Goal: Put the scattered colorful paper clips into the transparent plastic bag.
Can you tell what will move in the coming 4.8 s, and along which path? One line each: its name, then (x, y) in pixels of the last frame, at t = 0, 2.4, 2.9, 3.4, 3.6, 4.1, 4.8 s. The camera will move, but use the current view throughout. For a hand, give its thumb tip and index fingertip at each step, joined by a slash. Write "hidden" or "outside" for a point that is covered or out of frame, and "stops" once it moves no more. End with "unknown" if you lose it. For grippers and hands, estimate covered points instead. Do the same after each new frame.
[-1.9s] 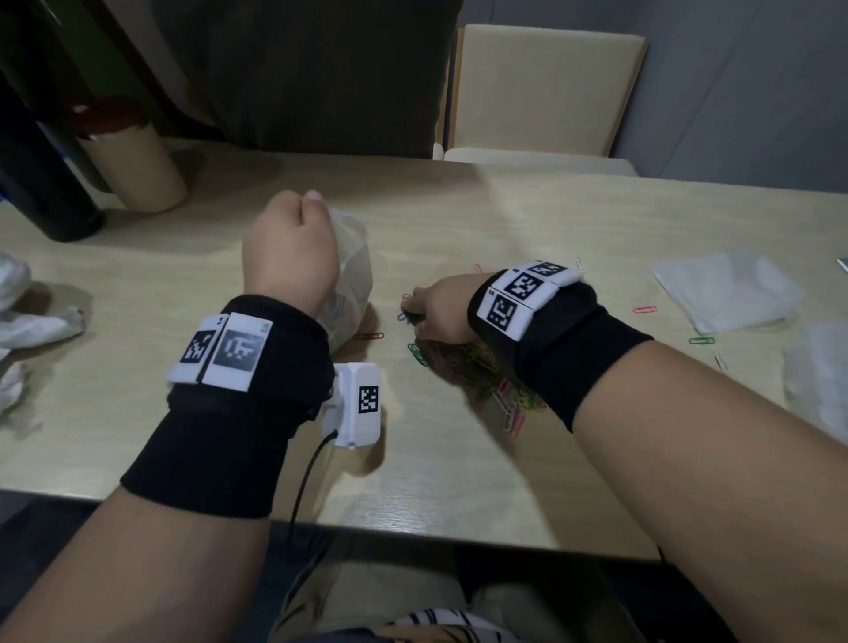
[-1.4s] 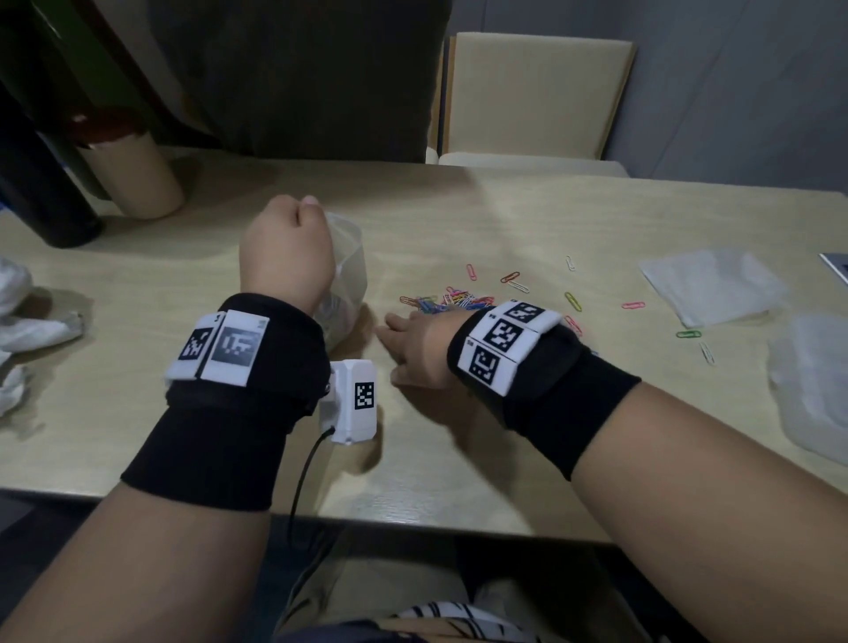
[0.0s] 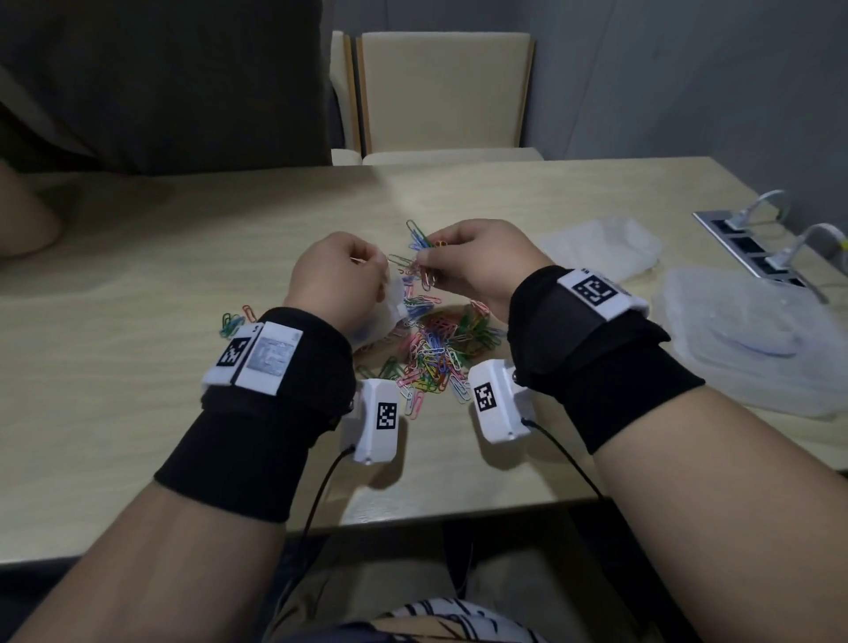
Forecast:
transparent plastic bag: (382, 312) (414, 215) (425, 208) (439, 205) (423, 209) (319, 261) (369, 231)
left hand: (377, 251)/(386, 262) (301, 293)/(287, 300) unknown
right hand: (417, 262)/(424, 251) (440, 154)/(427, 166) (456, 154)/(440, 170) (474, 146)/(459, 152) (451, 147)/(433, 162) (358, 229)/(352, 240) (396, 172)/(382, 184)

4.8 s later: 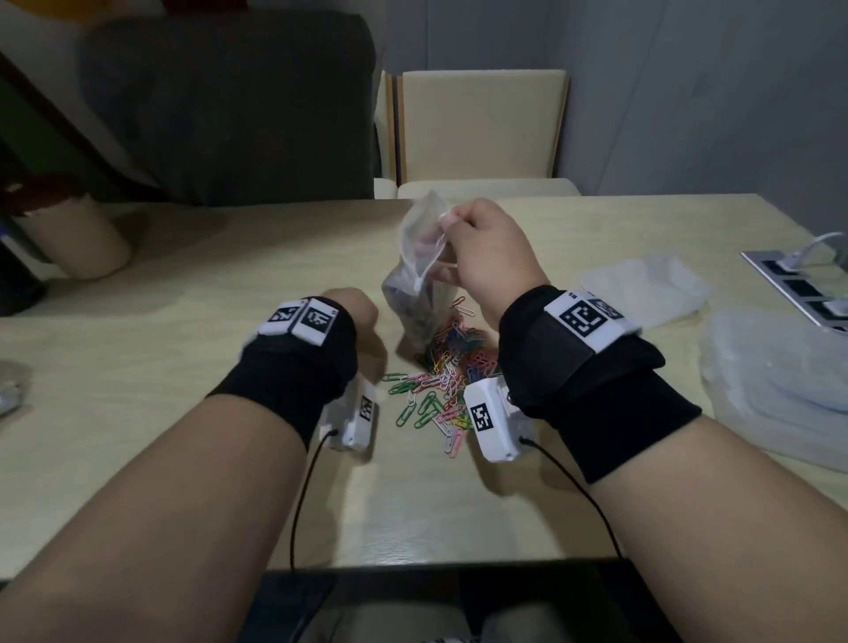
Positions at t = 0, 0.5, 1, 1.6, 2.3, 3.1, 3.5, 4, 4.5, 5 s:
transparent plastic bag: (419, 272) (444, 253) (388, 317) (420, 321) (440, 327) (438, 326) (436, 328) (424, 342) (431, 333) (429, 332)
pile of colorful paper clips: (448, 374) (448, 374) (448, 374) (448, 374) (479, 384) (481, 381) (481, 381) (481, 381) (461, 380) (470, 377)
left hand: (365, 328)/(359, 333) (391, 318)/(400, 327) (372, 238)/(377, 287) (418, 288)/(420, 316) (438, 295)/(439, 315) (439, 296)/(440, 315) (437, 298)/(439, 316) (434, 299)/(435, 317) (430, 295)/(431, 315) (426, 293)/(426, 310)
right hand: (447, 217)/(434, 229) (476, 190)/(461, 201) (427, 290)/(419, 305) (470, 313)/(475, 332) (510, 368)/(502, 357) (539, 336)/(529, 339) (473, 283)/(477, 281) (459, 292)/(445, 296) (448, 400)/(473, 346) (502, 355)/(496, 356)

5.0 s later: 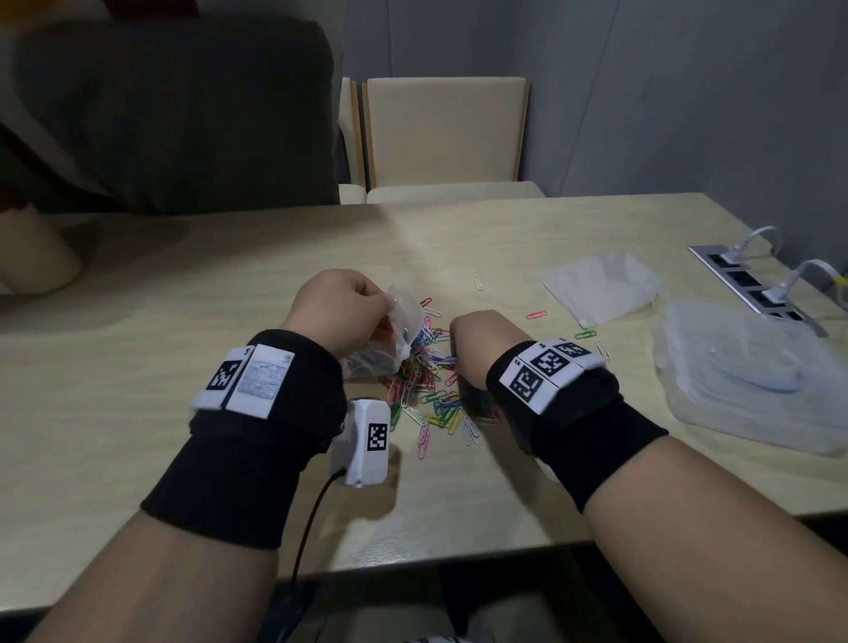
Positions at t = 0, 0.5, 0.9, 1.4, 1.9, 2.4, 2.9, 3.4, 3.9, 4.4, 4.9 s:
transparent plastic bag: (392, 333) (392, 333) (390, 342) (401, 336) (418, 336) (411, 332) (393, 331) (388, 333) (380, 335) (384, 333) (379, 343)
pile of colorful paper clips: (432, 375) (462, 387) (462, 387) (462, 387) (462, 387) (462, 387) (456, 380) (433, 375) (420, 369) (429, 376) (429, 376)
left hand: (388, 295)/(389, 312) (389, 290)/(391, 310) (392, 291)/(392, 311) (397, 290)/(403, 309) (414, 292)/(417, 311) (408, 290)/(412, 309) (380, 286)/(392, 296) (372, 289)/(383, 304) (368, 292)/(378, 305) (375, 288)/(379, 305) (371, 283)/(373, 297)
right hand: (467, 353)/(462, 355) (442, 296)/(449, 294) (418, 307)/(413, 308) (507, 317)/(508, 325) (548, 358)/(556, 350) (535, 330)/(535, 337) (468, 350)/(474, 324) (445, 395)/(472, 378) (444, 374)/(442, 357) (432, 306)/(433, 298) (412, 306)/(407, 304)

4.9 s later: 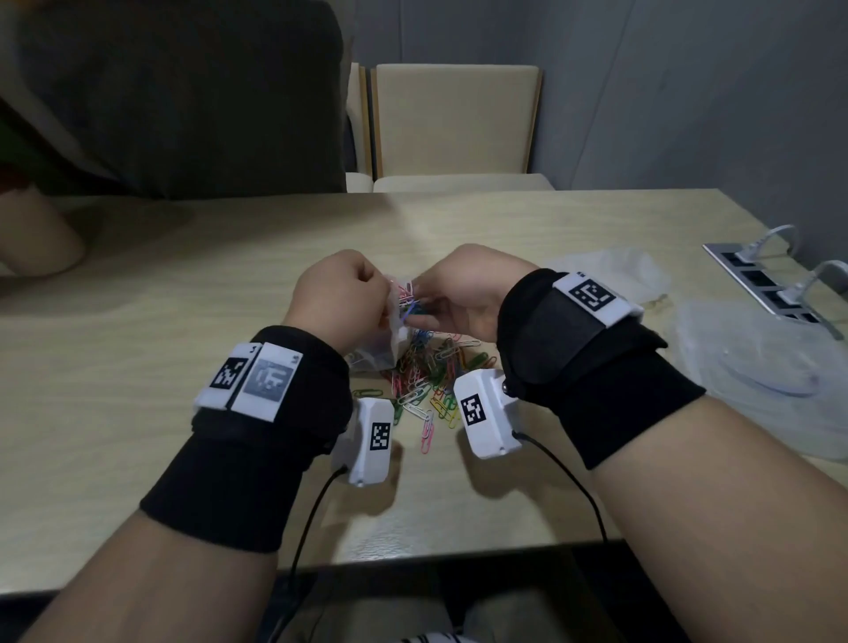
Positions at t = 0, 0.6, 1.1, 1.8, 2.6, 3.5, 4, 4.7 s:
transparent plastic bag: (384, 335) (376, 324) (356, 312) (358, 323) (373, 331) (375, 336) (358, 314) (339, 312)
pile of colorful paper clips: (433, 373) (433, 373) (433, 373) (412, 385) (433, 383) (433, 383) (433, 383) (421, 397)
left hand: (377, 273)/(379, 288) (356, 268)/(359, 286) (333, 240)/(332, 276) (342, 257)/(343, 296) (364, 279)/(364, 309) (366, 273)/(371, 297) (332, 238)/(342, 256) (320, 238)/(324, 256)
right hand: (419, 298)/(414, 296) (468, 256)/(466, 260) (425, 284)/(432, 293) (403, 384)/(394, 341) (428, 304)/(431, 301) (404, 295)/(387, 293) (445, 295)/(445, 292) (403, 358)/(388, 359)

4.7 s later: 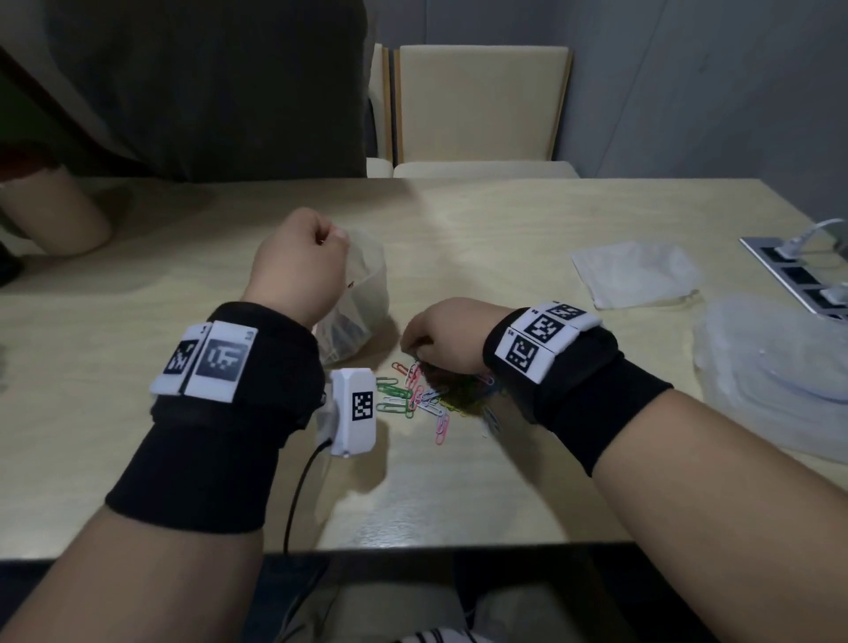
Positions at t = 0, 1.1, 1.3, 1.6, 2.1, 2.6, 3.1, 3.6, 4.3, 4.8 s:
transparent plastic bag: (356, 298) (378, 310) (379, 309) (379, 311) (400, 322) (409, 328) stops
pile of colorful paper clips: (437, 387) (471, 352) (476, 357) (471, 349) (457, 361) (477, 365) (477, 365) (477, 365) (473, 354) (462, 350)
left hand: (339, 222)/(342, 240) (371, 240)/(373, 264) (371, 242)/(371, 264) (369, 240)/(372, 262) (398, 257)/(398, 282) (411, 267)/(411, 286) (419, 264)/(419, 283) (422, 265)/(423, 285) stops
right hand: (420, 348)/(404, 347) (417, 414)/(409, 359) (403, 450)/(389, 387) (432, 436)/(421, 377) (483, 356)/(472, 356) (494, 309)/(478, 313) (444, 288)/(440, 290) (440, 291)/(428, 290) (478, 411)/(513, 335) (486, 357)/(491, 333)

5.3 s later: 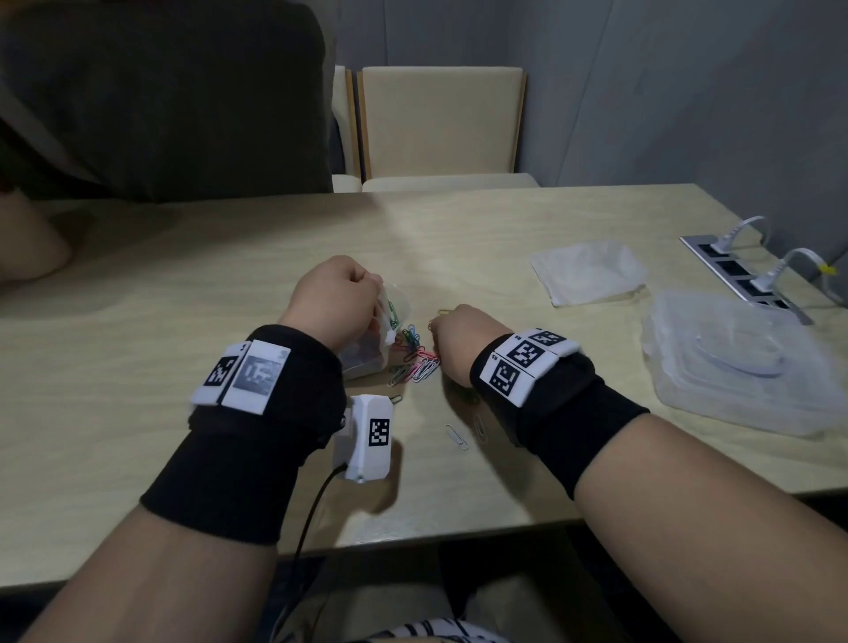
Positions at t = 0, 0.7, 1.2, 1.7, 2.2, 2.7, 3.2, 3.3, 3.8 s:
pile of colorful paper clips: (419, 357) (428, 362) (428, 362) (428, 362) (435, 368) (427, 367) (420, 361) (418, 361) (415, 373)
left hand: (372, 271)/(375, 292) (365, 266)/(370, 287) (365, 275)/(368, 294) (360, 273)/(360, 291) (359, 267)/(362, 284) stops
right hand: (451, 350)/(446, 351) (431, 287)/(429, 280) (398, 301)/(393, 303) (412, 282)/(397, 275) (473, 428)/(493, 398) (468, 438)/(486, 425) (449, 319)/(463, 299) (422, 326)/(444, 296) (430, 348)/(429, 347)

